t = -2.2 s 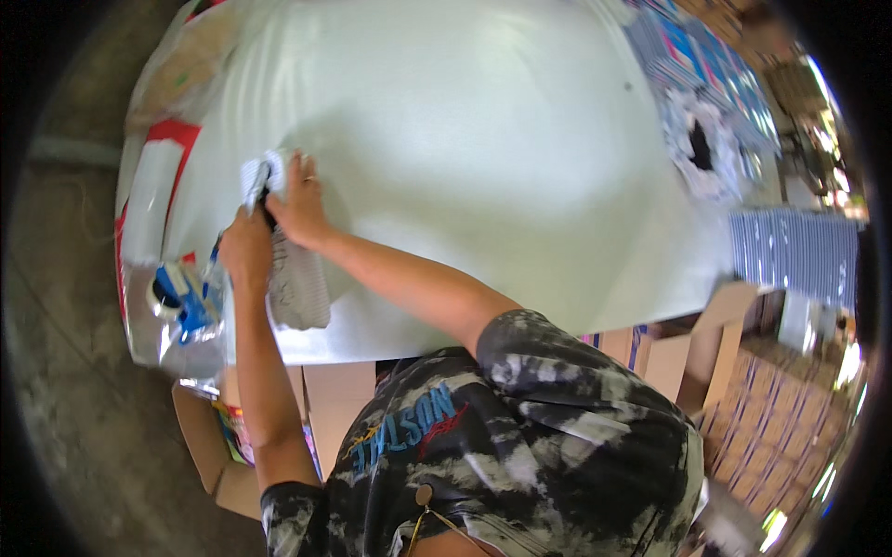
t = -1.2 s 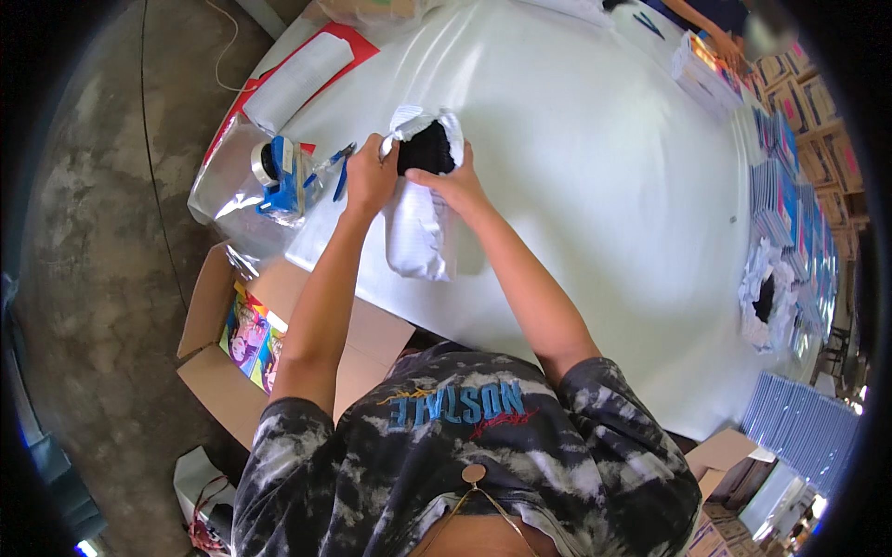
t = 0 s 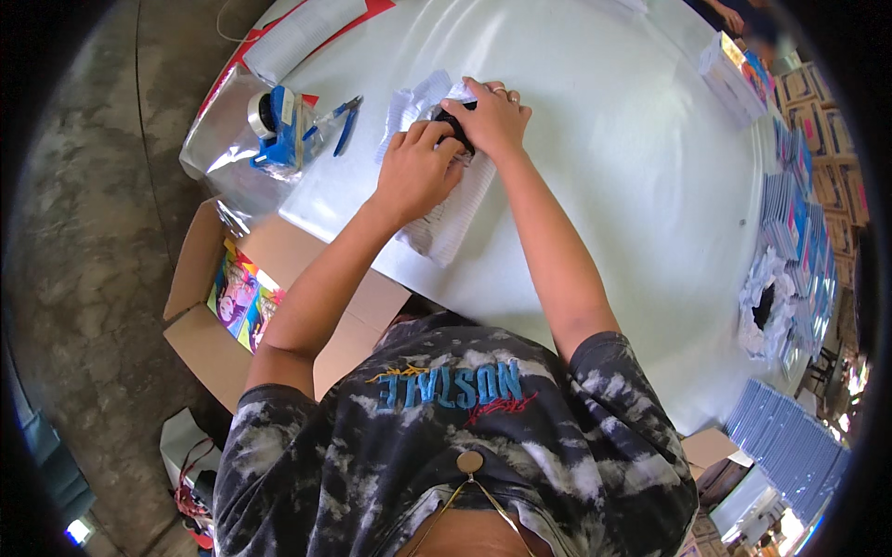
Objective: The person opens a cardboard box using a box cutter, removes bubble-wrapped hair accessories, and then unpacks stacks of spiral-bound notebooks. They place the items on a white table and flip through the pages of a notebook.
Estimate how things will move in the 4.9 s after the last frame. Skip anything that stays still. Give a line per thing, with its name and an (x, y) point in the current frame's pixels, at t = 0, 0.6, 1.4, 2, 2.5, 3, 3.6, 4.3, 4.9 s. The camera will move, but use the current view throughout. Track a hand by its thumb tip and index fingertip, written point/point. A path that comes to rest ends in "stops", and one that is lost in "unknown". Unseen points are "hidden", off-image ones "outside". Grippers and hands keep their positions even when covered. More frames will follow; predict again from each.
bundle of black spiral binding coils: (449, 128) (451, 114) (446, 170) (447, 176) (452, 177) (448, 181) (452, 181) (462, 178) (466, 177)
white lined paper wrapper: (443, 209) (435, 210) (465, 203) (430, 201) (441, 209) (440, 210) (468, 208) (517, 179) (522, 165)
left hand: (455, 168)/(457, 151) (462, 178)/(456, 172) (445, 257)/(417, 265) (406, 193)/(390, 180) (394, 177)/(398, 192) (448, 107)/(420, 80) (457, 82)/(457, 94) (432, 103)/(413, 100) (451, 121)/(414, 130)
right hand: (446, 105)/(468, 83) (441, 101)/(462, 85) (447, 103)/(464, 83) (479, 129)/(520, 114) (522, 146)/(523, 126) (509, 115)/(516, 97) (512, 112)/(509, 109) (533, 141)/(527, 139) (513, 152)/(500, 156)

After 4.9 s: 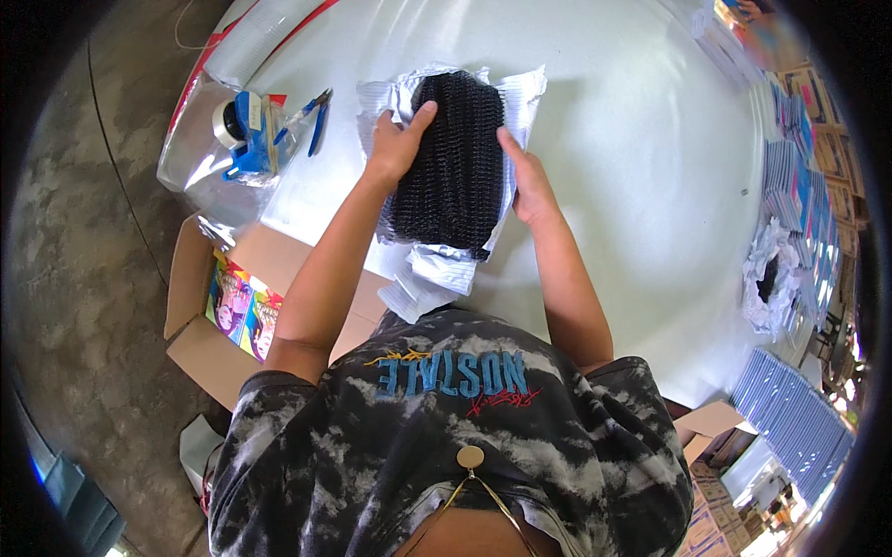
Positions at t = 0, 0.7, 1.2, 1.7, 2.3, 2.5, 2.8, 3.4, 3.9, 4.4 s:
bundle of black spiral binding coils: (450, 164) (448, 165) (454, 164) (453, 165) (440, 90) hidden hidden hidden (362, 131) (368, 132)
white lined paper wrapper: (509, 146) (397, 152) (397, 165) (401, 163) (355, 73) (364, 55) (380, 136) (372, 130) (245, 163) (228, 149)
left hand: (428, 106)/(391, 118) (429, 128)/(430, 148) (416, 115)/(423, 142) (429, 112)/(441, 132) (433, 134)/(399, 63) (378, 84)/(377, 20) (333, 155)/(357, 118) (352, 224)/(321, 162) (292, 232)/(262, 214) (245, 233)/(209, 213)
right hand: (498, 135)/(485, 138) (483, 166)/(517, 131) (477, 153)/(480, 138) (462, 144)/(469, 129) (432, 128)/(449, 59) (433, 71)/(426, 18) (391, 156)/(378, 121) (382, 134)/(369, 119) (389, 205)/(340, 158) (382, 212)/(349, 149)

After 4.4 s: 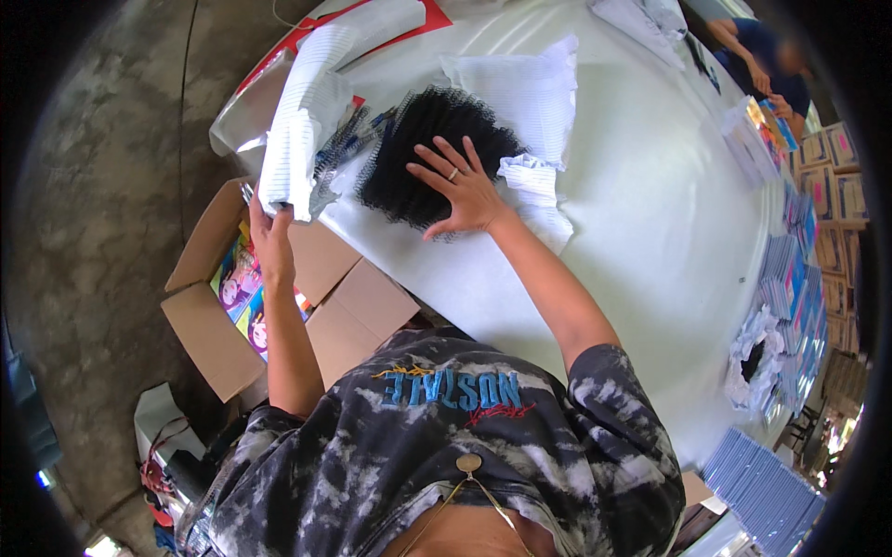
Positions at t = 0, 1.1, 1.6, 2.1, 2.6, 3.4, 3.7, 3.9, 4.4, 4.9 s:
bundle of black spiral binding coils: (429, 156) (428, 171) (437, 159) (440, 159) (431, 155) (413, 159) (412, 163) (336, 168) stops
white lined paper wrapper: (304, 125) (333, 122) (312, 135) (303, 140) (347, 156) (317, 173) (225, 192) (229, 202) (266, 171) (311, 176)
torn white lined paper sheet: (527, 114) (539, 177) (530, 170) (530, 170) (530, 170) (530, 170) (530, 170) (530, 170) (575, 149) (570, 140)
left hand: (294, 208)/(264, 178) (301, 184)/(275, 160) (275, 198)/(275, 183) (281, 213)/(282, 204) (328, 211)/(310, 186) (300, 226)/(288, 209) (230, 268)/(209, 249) (224, 283)/(218, 268) (238, 254)/(234, 233) (279, 267)/(275, 243)
right hand: (424, 230)/(413, 164) (603, 180)/(606, 172) (381, 179)/(372, 161) (347, 172)/(334, 171) (340, 205)/(326, 188) (349, 170)/(350, 160) (372, 194)/(349, 181) (402, 177)/(389, 132) (642, 135)/(647, 130) (586, 182)/(662, 215)

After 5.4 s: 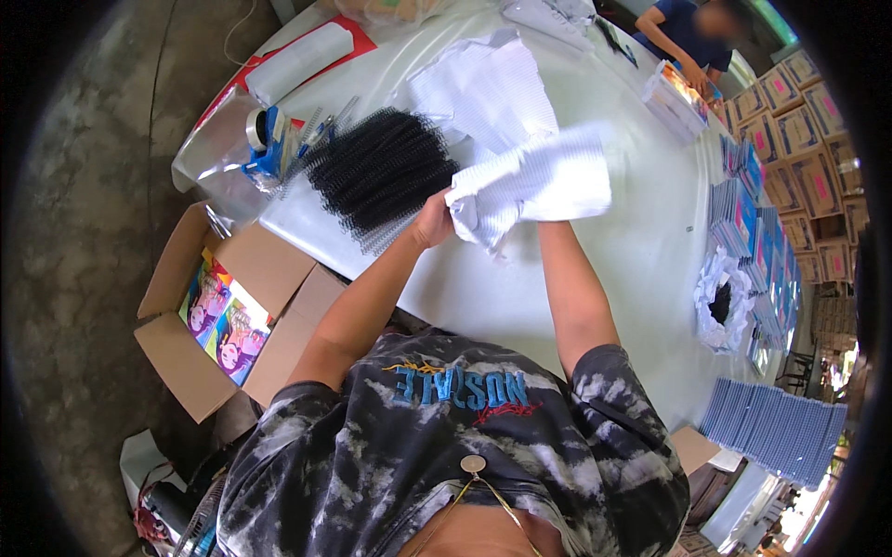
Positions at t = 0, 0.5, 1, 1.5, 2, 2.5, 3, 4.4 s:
white lined paper wrapper: (530, 184) (435, 95) (587, 270) (566, 263) (539, 207) (575, 262) (607, 250) (571, 275)
torn white lined paper sheet: (488, 95) (599, 172) (546, 315) (518, 292) (485, 210) (520, 230) (552, 217) hidden
crumpled paper bundle holding black coils: (722, 301) (722, 301) (722, 301) (722, 301) (722, 301) (731, 282) (722, 289) (627, 236)
left hand: (457, 186)/(474, 181) (372, 133)/(390, 125) (552, 204)/(547, 235) (544, 271)/(568, 231) (500, 259)/(546, 255) (525, 294)/(549, 311) (559, 271)/(579, 289) (620, 277)/(640, 229)
right hand: (528, 150)/(558, 144) (630, 248)/(643, 247) (631, 323)/(639, 315) (583, 304)/(617, 308) (703, 289)/(698, 322) (715, 320)/(713, 315) (693, 344)/(701, 332) (665, 297)/(668, 299)

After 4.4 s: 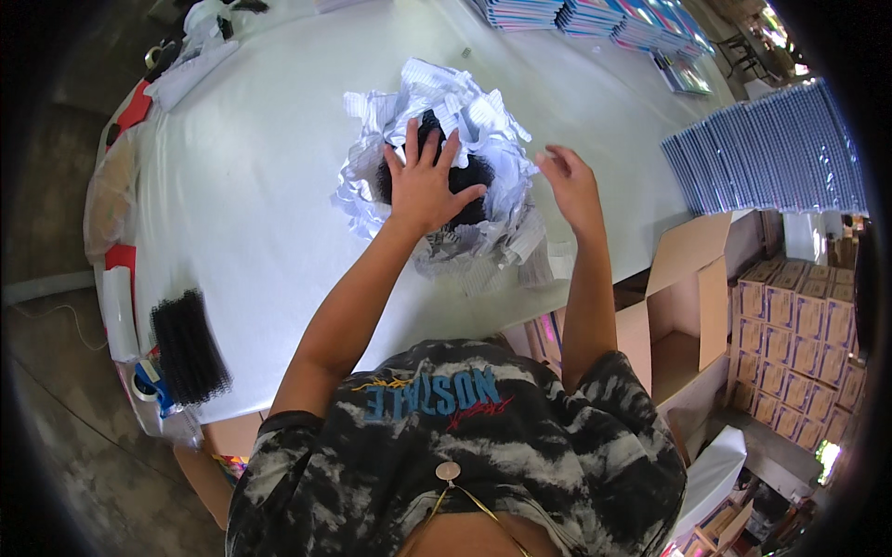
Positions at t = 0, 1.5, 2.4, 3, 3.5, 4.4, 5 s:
crumpled paper bundle holding black coils: (439, 160) (600, 130) stops
teal plastic stool: hidden (391, 523) (460, 492) (432, 491) hidden hidden (395, 472)
left hand: (479, 189)/(452, 134) (290, 434)/(271, 436) (466, 441)/(452, 437) (425, 440)/(420, 443) (411, 443)/(407, 443) (413, 470)/(407, 462) (413, 476)/(410, 470)
right hand: (532, 161)/(542, 154) (377, 147)/(364, 111) (351, 307)/(310, 258) (343, 382)/(312, 352) (350, 368)/(324, 343) (320, 258)/(309, 247) (316, 220)/(306, 214)

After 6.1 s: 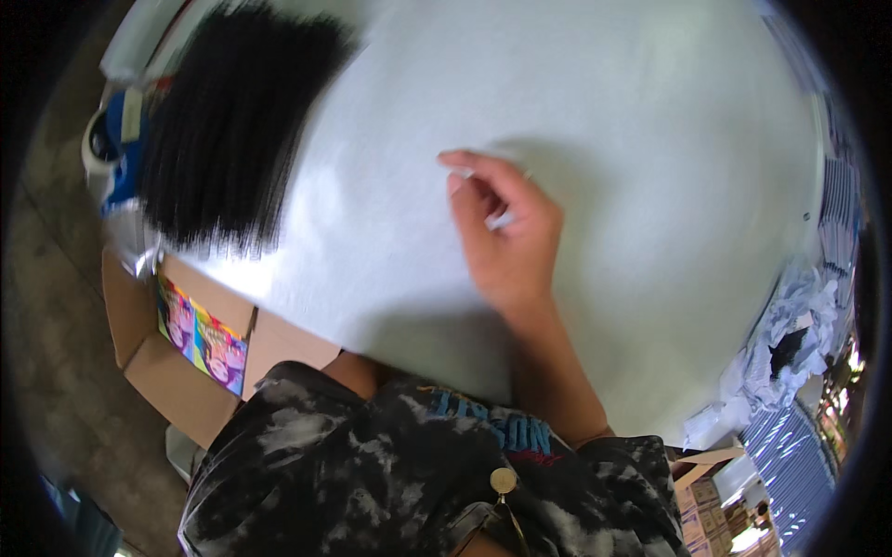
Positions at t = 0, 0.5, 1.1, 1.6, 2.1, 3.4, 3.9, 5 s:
stack of colorful cartoon-cover notebooks: (176, 317) (176, 317) (176, 317) (176, 317) (176, 317) (199, 275) (201, 281) (143, 323)
left hand: (275, 235)/(280, 197) (173, 253)/(172, 235) (426, 254)/(425, 226) (265, 439)/(268, 392) (200, 499)/(217, 531) (188, 264)/(182, 261) (181, 265)/(186, 268) (134, 343)/(118, 333)
right hand: (454, 179)/(447, 160) (455, 222)/(450, 172) (472, 149)/(468, 121) (572, 62)/(558, 41) (553, 51)/(543, 33) (374, 235)/(355, 224) (277, 350)/(228, 325) (278, 338)/(236, 312)

